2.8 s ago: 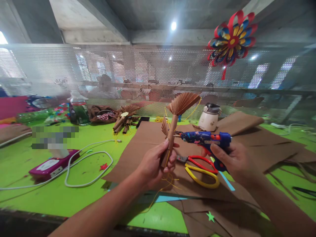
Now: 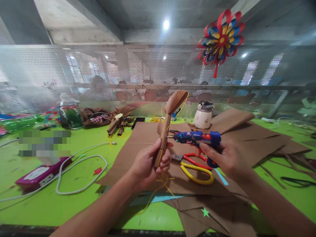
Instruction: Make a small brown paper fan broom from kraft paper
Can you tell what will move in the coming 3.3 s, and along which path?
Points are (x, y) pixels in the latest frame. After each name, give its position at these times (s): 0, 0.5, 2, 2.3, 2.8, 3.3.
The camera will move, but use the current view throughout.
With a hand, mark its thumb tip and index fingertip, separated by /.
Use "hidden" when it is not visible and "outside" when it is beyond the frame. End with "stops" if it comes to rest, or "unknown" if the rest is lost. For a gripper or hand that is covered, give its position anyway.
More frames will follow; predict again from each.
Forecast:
brown paper fan broom with rolled handle: (166, 125) (162, 123) (167, 127) (174, 130) stops
left hand: (162, 141)/(173, 146) (159, 137)/(168, 142) (162, 142)/(171, 147) (169, 146)/(177, 152) stops
right hand: (200, 145)/(199, 153) (199, 142)/(196, 146) (188, 126)/(181, 135) (189, 128)/(186, 136) (188, 127)/(186, 137) (185, 143)/(184, 136)

